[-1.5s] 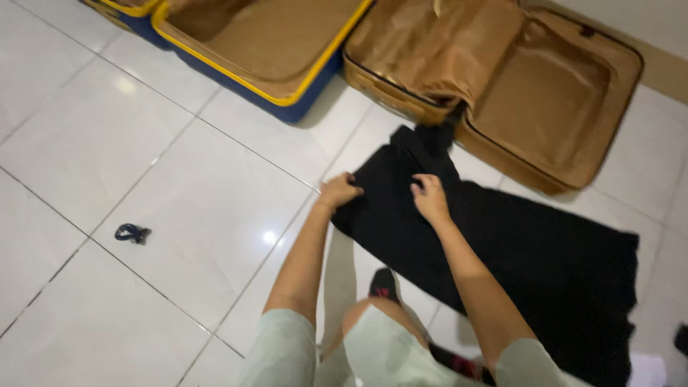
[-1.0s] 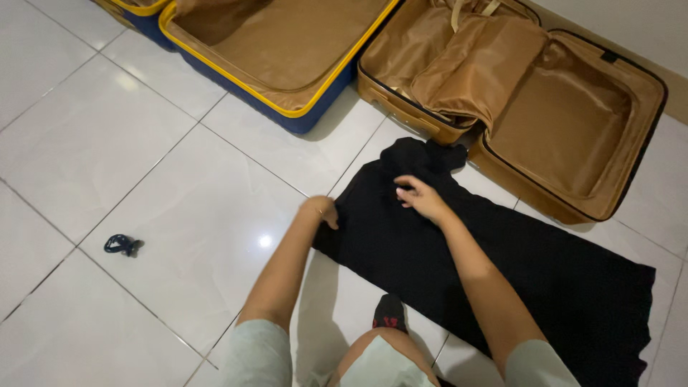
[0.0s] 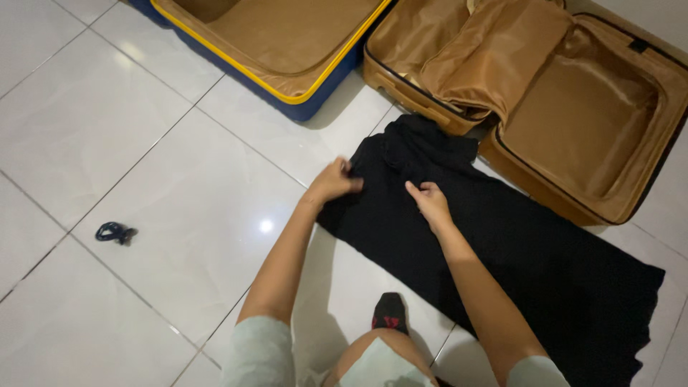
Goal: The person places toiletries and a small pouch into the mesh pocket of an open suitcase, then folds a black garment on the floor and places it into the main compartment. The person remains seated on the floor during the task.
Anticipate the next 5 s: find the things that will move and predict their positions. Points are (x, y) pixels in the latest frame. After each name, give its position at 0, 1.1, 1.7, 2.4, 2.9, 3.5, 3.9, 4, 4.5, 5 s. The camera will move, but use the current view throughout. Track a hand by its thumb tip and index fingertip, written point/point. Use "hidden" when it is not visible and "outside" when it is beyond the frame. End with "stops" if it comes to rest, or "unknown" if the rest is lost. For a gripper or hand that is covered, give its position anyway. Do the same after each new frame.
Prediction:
black T-shirt: (489, 242) (496, 243) (478, 237) (455, 231) (449, 231) (457, 229) (454, 230) (455, 224) (471, 233) (480, 250)
left hand: (358, 186)/(347, 170) (386, 152)/(383, 135) (302, 195)/(303, 185) (421, 244)/(441, 224) (452, 230)/(470, 178) (520, 319)/(542, 300) (515, 342)/(536, 319) (511, 339)/(533, 319) (435, 269)/(458, 260) (323, 224)/(320, 198)
right hand: (409, 187)/(421, 186) (425, 195)/(430, 174) (395, 258)/(393, 237) (509, 347)/(508, 313) (570, 271)/(588, 255) (524, 335)/(530, 310) (539, 350)/(555, 322) (539, 347)/(557, 320) (519, 332)/(526, 304) (398, 270)/(392, 247)

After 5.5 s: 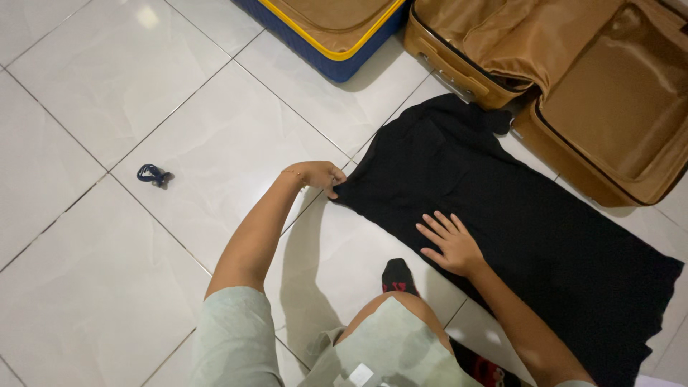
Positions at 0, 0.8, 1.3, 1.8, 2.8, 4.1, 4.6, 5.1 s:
black T-shirt: (505, 231) (513, 234) (515, 243) (507, 231) (498, 233) (482, 222) (484, 232) (468, 235)
left hand: (332, 195)/(333, 187) (398, 146)/(395, 138) (390, 135)/(384, 140) (388, 181)/(400, 156) (403, 145)/(400, 125) (423, 73)/(417, 65) (380, 88)/(381, 90) (342, 134)/(343, 130)
right hand: (424, 250)/(420, 224) (453, 180)/(465, 176) (425, 234)/(417, 229) (421, 209)/(428, 195) (482, 213)/(493, 195) (616, 235)/(621, 225) (628, 268)/(634, 266) (608, 318)/(608, 313)

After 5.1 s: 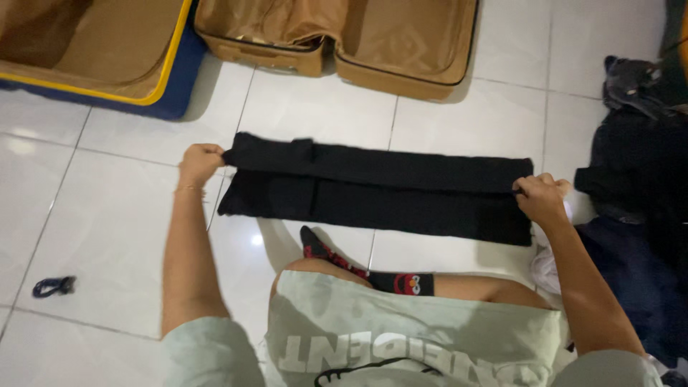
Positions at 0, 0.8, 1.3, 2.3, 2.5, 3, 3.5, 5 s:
black T-shirt: (376, 190) (371, 189) (363, 184) (363, 185) (365, 186) (361, 182) (388, 180) (386, 177)
left hand: (225, 163)/(224, 159) (365, 149)/(367, 144) (431, 202)/(434, 193) (429, 207)/(437, 204) (424, 209)/(427, 204) (376, 167)/(376, 163) (244, 136)/(239, 141) (265, 155)/(267, 136)
right hand: (517, 196)/(515, 192) (533, 164)/(539, 171) (508, 208)/(515, 213) (529, 217)/(528, 206) (506, 189)/(506, 178) (465, 181)/(472, 159) (351, 162)/(344, 149) (314, 158)/(311, 136)

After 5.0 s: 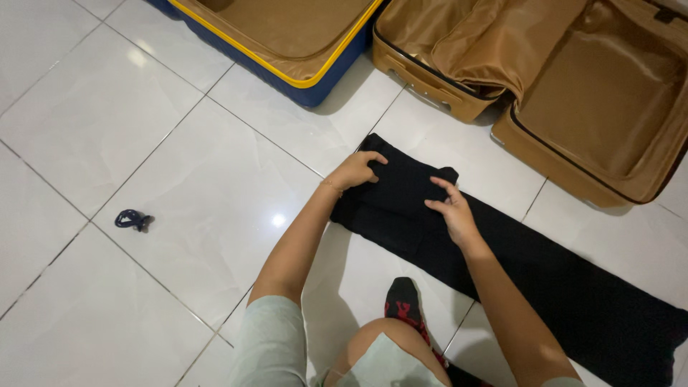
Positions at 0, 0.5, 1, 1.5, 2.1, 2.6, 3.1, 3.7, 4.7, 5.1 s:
black T-shirt: (500, 258) (498, 258) (498, 256) (495, 259) (485, 248) (494, 253) (490, 261) (495, 249) (478, 250) (469, 232)
left hand: (379, 181)/(387, 162) (373, 167)/(379, 155) (381, 175)/(391, 162) (360, 193)/(357, 169) (365, 205)/(360, 182) (363, 184)/(372, 172) (373, 161)/(377, 152) (374, 157)/(361, 141) (341, 196)/(364, 168) (406, 197)/(422, 195)
right hand: (426, 204)/(430, 179) (420, 211)/(417, 198) (418, 210)/(414, 193) (396, 222)/(406, 186) (434, 163)/(429, 157) (452, 159)/(444, 153) (410, 204)/(411, 185) (423, 185)/(439, 182) (423, 213)/(427, 192) (516, 272)/(521, 260)

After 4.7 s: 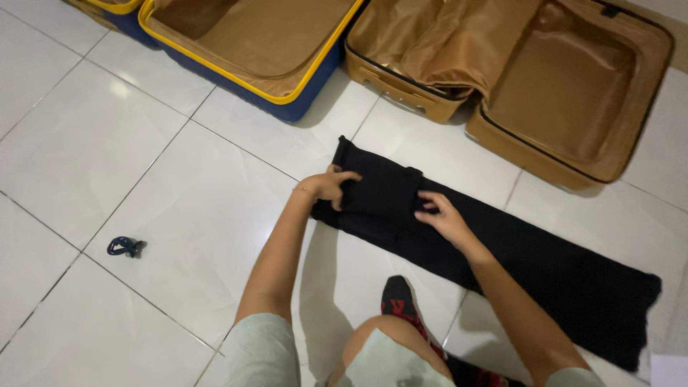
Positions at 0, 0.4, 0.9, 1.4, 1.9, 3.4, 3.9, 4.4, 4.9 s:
black T-shirt: (473, 247) (463, 231) (456, 228) (460, 228) (450, 237) (409, 212) (408, 208) (417, 210) (414, 211)
left hand: (336, 207)/(356, 178) (399, 203)/(414, 199) (396, 205)/(399, 207) (409, 206)/(408, 203) (535, 265)/(533, 233) (457, 197)/(442, 175) (428, 206)/(434, 190) (470, 209)/(460, 190) (446, 210)/(418, 183)
right hand: (417, 217)/(419, 196) (513, 266)/(516, 253) (604, 307)/(604, 302) (609, 314)/(604, 306) (624, 264)/(631, 276) (473, 212)/(470, 198) (505, 221)/(523, 206) (528, 217)/(530, 216) (523, 215)/(521, 214)

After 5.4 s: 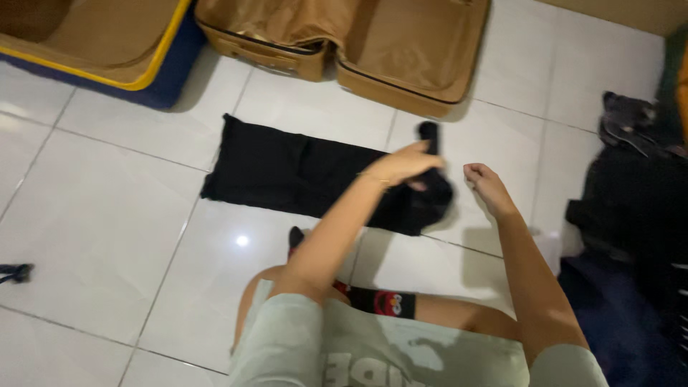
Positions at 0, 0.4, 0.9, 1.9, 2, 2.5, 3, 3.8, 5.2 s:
black T-shirt: (328, 181) (339, 188) (334, 190) (316, 178) (314, 183) (344, 175) (318, 174) (414, 190) (466, 218)
left hand: (439, 166)/(431, 156) (462, 192)/(455, 178) (427, 219)/(427, 182) (377, 168)/(376, 170) (379, 169)/(383, 170) (369, 151)/(366, 146) (358, 176)/(348, 154) (391, 165)/(401, 168) (468, 212)/(501, 181)
right hand: (467, 169)/(463, 171) (497, 192)/(486, 190) (439, 191)/(450, 173) (394, 178)/(403, 172) (402, 184)/(417, 180) (409, 172)/(426, 163) (362, 176)/(366, 157) (428, 189)/(444, 175) (508, 220)/(487, 164)

